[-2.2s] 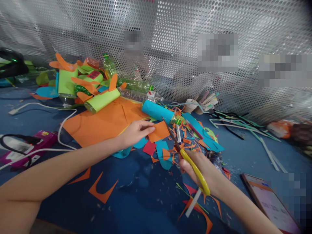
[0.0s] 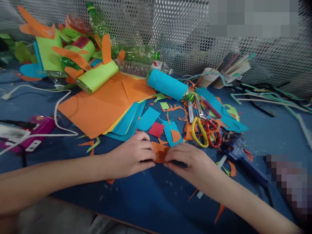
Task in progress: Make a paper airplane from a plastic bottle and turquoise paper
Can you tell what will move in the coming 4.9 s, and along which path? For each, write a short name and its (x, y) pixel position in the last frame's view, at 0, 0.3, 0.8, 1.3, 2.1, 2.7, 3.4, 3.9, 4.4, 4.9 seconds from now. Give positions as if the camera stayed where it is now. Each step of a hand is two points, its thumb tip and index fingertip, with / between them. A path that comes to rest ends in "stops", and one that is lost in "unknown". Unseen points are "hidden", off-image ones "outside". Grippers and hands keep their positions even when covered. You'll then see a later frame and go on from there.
left hand: (157, 165)/(156, 164) (155, 158)/(159, 158) (155, 161)/(157, 162) (153, 159)/(154, 160) (157, 156)/(157, 157) (155, 158)/(155, 159) (158, 156)/(158, 157) stops
right hand: (167, 161)/(165, 164) (170, 159)/(166, 160) (168, 161)/(163, 163) (170, 160)/(166, 164) (169, 157)/(169, 162) (171, 157)/(172, 161) (168, 159)/(167, 161) (169, 156)/(169, 160) (169, 160)/(165, 161) (167, 159)/(168, 162)

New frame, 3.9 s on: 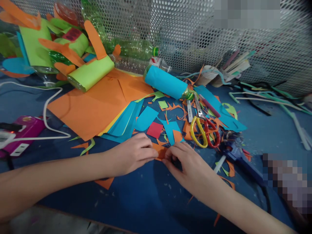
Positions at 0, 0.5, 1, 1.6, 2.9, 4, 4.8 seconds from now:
left hand: (154, 159)/(156, 160) (153, 160)/(156, 160) (155, 161)/(157, 160) (154, 158)/(156, 160) (154, 158)/(156, 160) (155, 159)/(162, 162) (151, 159)/(159, 160)

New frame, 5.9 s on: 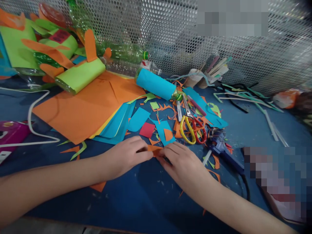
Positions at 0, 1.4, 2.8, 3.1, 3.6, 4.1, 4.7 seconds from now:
small orange paper piece: (155, 150) (154, 149) (154, 148) (154, 148) (154, 157) (167, 145) (203, 107)
left hand: (144, 157)/(150, 157) (147, 153)/(151, 152) (148, 151)/(151, 149) (144, 151)/(150, 148) (142, 170)/(149, 162) (158, 146)/(167, 142) (210, 111)/(207, 111)
right hand: (161, 155)/(161, 159) (161, 152)/(159, 155) (162, 149)/(161, 152) (162, 149)/(159, 148) (157, 160)/(153, 160) (170, 147)/(167, 151) (205, 120)/(192, 120)

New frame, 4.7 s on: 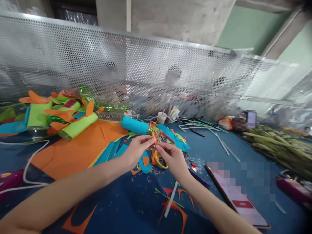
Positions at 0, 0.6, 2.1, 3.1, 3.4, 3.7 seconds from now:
small orange paper piece: (155, 138) (152, 150) (148, 124) (153, 130) (153, 132) (148, 147)
left hand: (157, 140)/(157, 140) (152, 149)/(152, 148) (144, 125)/(142, 124) (150, 131)/(149, 130) (151, 132)/(151, 132) (149, 145)/(148, 145)
right hand: (157, 146)/(153, 147) (155, 155)/(153, 158) (154, 163)/(153, 151) (158, 160)/(157, 160) (160, 149)/(157, 159) (160, 151)/(161, 155)

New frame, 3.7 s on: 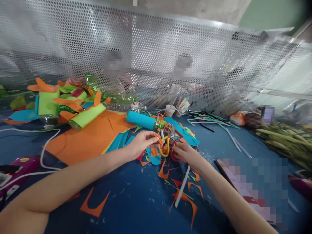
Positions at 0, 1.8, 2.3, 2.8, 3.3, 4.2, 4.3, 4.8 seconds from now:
small orange paper piece: (160, 140) (146, 145) (148, 147) (149, 149) (149, 150) (148, 147) (147, 146) (146, 144)
dark blue hot glue gun: hidden (170, 151) (170, 157) (169, 159) (169, 161) stops
left hand: (161, 138)/(159, 138) (149, 144)/(148, 145) (149, 148)/(151, 149) (150, 150)/(150, 151) (150, 151)/(151, 152) (149, 148)/(150, 147) (149, 147)/(150, 146) (148, 144)/(148, 144)
right hand: (170, 145)/(171, 149) (166, 152)/(163, 160) (165, 160)/(161, 163) unknown

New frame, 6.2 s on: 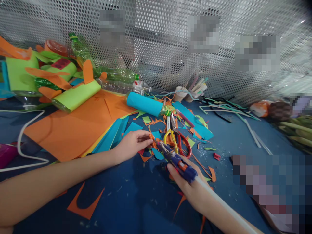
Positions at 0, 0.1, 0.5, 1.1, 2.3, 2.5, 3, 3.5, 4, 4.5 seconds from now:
small orange paper piece: (153, 140) (153, 140) (150, 134) (151, 138) (165, 162) (165, 161) (164, 162) (164, 166) (153, 136) (164, 166)
dark blue hot glue gun: (177, 162) (177, 162) (177, 163) (193, 150) (196, 153) (196, 153) (196, 153) (196, 153) (200, 149) (206, 156)
left hand: (154, 142)/(155, 141) (154, 142)/(155, 142) (152, 135)/(151, 134) (153, 137)/(152, 138) (164, 161)/(166, 162) (163, 160)/(166, 161) (161, 163)/(163, 164) (161, 166)/(164, 165) (150, 137)/(151, 137) (159, 167)/(161, 165)
right hand: (170, 165)/(169, 164) (170, 164)/(169, 164) (172, 165)/(169, 163) (191, 155)/(196, 154) (172, 169)/(169, 173) (171, 167)/(168, 167) (171, 167)/(166, 164) (167, 171)/(165, 166) (183, 167)/(182, 171) (169, 165)/(161, 158)

